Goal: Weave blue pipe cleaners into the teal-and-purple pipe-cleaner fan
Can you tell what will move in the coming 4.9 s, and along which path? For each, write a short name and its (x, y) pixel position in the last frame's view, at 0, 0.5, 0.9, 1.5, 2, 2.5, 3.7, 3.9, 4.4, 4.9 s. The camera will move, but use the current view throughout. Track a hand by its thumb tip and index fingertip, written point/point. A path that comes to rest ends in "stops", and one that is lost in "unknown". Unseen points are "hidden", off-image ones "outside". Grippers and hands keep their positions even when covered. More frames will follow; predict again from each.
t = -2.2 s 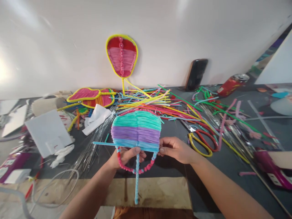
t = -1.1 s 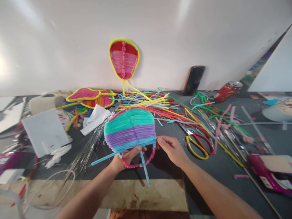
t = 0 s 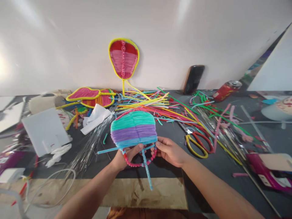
teal-and-purple pipe-cleaner fan: (136, 138) (135, 138) (136, 136) (136, 136) (136, 135) (153, 118) (145, 120) (145, 120) (146, 127) (141, 129)
light blue pipe cleaner: (127, 147) (126, 147) (127, 148) (127, 145) (127, 143) (144, 125) (152, 129) (152, 130) (153, 135) (149, 136)
left hand: (143, 145)/(146, 139) (140, 148)/(142, 144) (139, 147)/(138, 145) (139, 146)/(140, 144) (140, 145)/(141, 144) (134, 138)/(130, 131) (142, 146)/(139, 142) (142, 147)/(141, 138) (142, 159)/(148, 141) (137, 141)/(140, 141)
right hand: (155, 143)/(153, 146) (155, 142)/(154, 145) (156, 140)/(156, 143) (155, 141)/(155, 144) (155, 140)/(154, 144) (167, 133)/(164, 134) (167, 130)/(168, 125) (166, 133)/(163, 129) (163, 135)/(162, 139) (164, 133)/(162, 135)

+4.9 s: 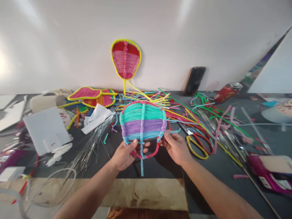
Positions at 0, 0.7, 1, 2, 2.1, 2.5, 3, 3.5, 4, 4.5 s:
left hand: (138, 141)/(141, 141) (139, 141)/(141, 139) (138, 138)/(141, 139) (142, 143)/(146, 141) (143, 145)/(147, 142) (138, 141)/(144, 140) (141, 143)/(146, 143) (142, 145)/(146, 145) stops
right hand: (165, 133)/(164, 136) (161, 135)/(161, 138) (163, 134)/(162, 137) (161, 134)/(162, 136) (161, 134)/(162, 136) (168, 134)/(163, 132) (166, 137)/(163, 142) (162, 137)/(158, 138) (160, 139)/(158, 139) (159, 141)/(158, 139)

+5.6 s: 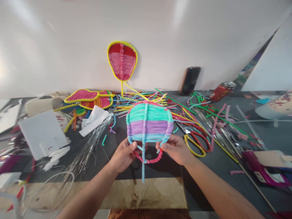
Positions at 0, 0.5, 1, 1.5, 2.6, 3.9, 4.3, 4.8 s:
teal-and-purple pipe-cleaner fan: (147, 130) (140, 142) (144, 133) (148, 134) (147, 129) (143, 130) stops
left hand: (137, 143)/(140, 139) (144, 154)/(147, 147) (140, 141)/(141, 140) (141, 142)/(142, 140) (135, 137)/(136, 133) (131, 134)/(132, 128) stops
right hand: (162, 146)/(159, 145) (150, 154)/(148, 149) (155, 145)/(150, 144) (151, 149)/(151, 151) (161, 134)/(157, 133) (158, 140)/(156, 139) (161, 138)/(157, 137) (159, 136)/(157, 139)

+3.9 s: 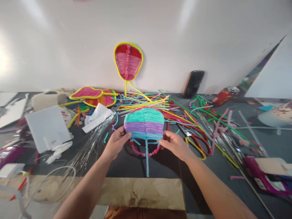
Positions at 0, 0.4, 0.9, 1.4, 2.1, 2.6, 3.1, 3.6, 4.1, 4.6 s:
teal-and-purple pipe-cleaner fan: (145, 130) (144, 129) (145, 128) (146, 133) (150, 135) (150, 135) (149, 133) (141, 131) (141, 131) (141, 128)
left hand: (133, 133)/(134, 127) (133, 133)/(133, 128) (133, 133)/(132, 128) (140, 138)/(139, 134) (145, 144)/(144, 137) (147, 146)/(144, 140) (145, 147)/(142, 137) (133, 137)/(131, 129) (132, 137)/(129, 132) (131, 139)/(130, 137)
right hand: (159, 140)/(158, 139) (163, 138)/(159, 137) (161, 136)/(158, 139) (153, 146)/(153, 142) (152, 145)/(152, 148) (147, 152)/(147, 154) (147, 154)/(144, 150) (159, 134)/(161, 141) (154, 141)/(153, 137) (154, 140)/(155, 132)

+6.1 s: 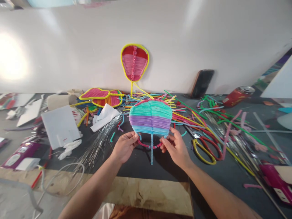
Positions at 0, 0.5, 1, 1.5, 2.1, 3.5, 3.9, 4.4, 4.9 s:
teal-and-purple pipe-cleaner fan: (151, 123) (150, 123) (149, 129) (152, 130) (160, 133) (154, 128) stops
left hand: (139, 135)/(137, 139) (140, 135)/(140, 138) (145, 140)/(143, 143) (150, 144)/(147, 147) (152, 148)/(153, 144) (139, 140)/(138, 139) (136, 131)/(138, 132) (140, 136)/(140, 139) (139, 137)/(137, 138)
right hand: (163, 138)/(166, 129) (164, 137)/(166, 128) (160, 144)/(161, 134) (154, 147)/(152, 147) (151, 153)/(148, 147) (162, 140)/(159, 137) (163, 138)/(161, 133) (164, 137)/(161, 133) (163, 140)/(160, 136)

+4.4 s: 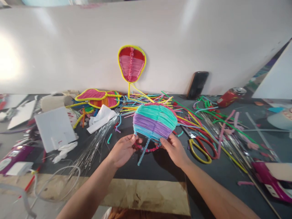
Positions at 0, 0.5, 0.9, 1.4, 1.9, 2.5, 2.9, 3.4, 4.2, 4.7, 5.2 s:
teal-and-purple pipe-cleaner fan: (154, 127) (152, 128) (152, 128) (151, 130) (149, 132) (145, 130) (144, 130) (144, 128) (145, 130) (149, 131) (149, 132)
left hand: (137, 137)/(138, 140) (137, 138)/(135, 139) (137, 141)/(135, 146) (135, 138)/(145, 143) (146, 146)/(146, 143) (144, 141)/(144, 137) (144, 141)/(144, 138) (142, 139)/(140, 141) (143, 139)/(140, 140) (148, 145)/(146, 142) (147, 145)/(145, 142)
right hand: (161, 138)/(159, 134) (160, 140)/(158, 136) (160, 140)/(157, 137) (160, 140)/(158, 138) (164, 137)/(158, 136) (161, 141)/(160, 138) (163, 139)/(165, 130) (156, 144)/(156, 144) (159, 141)/(158, 139) (157, 145)/(154, 143) (160, 145)/(158, 146)

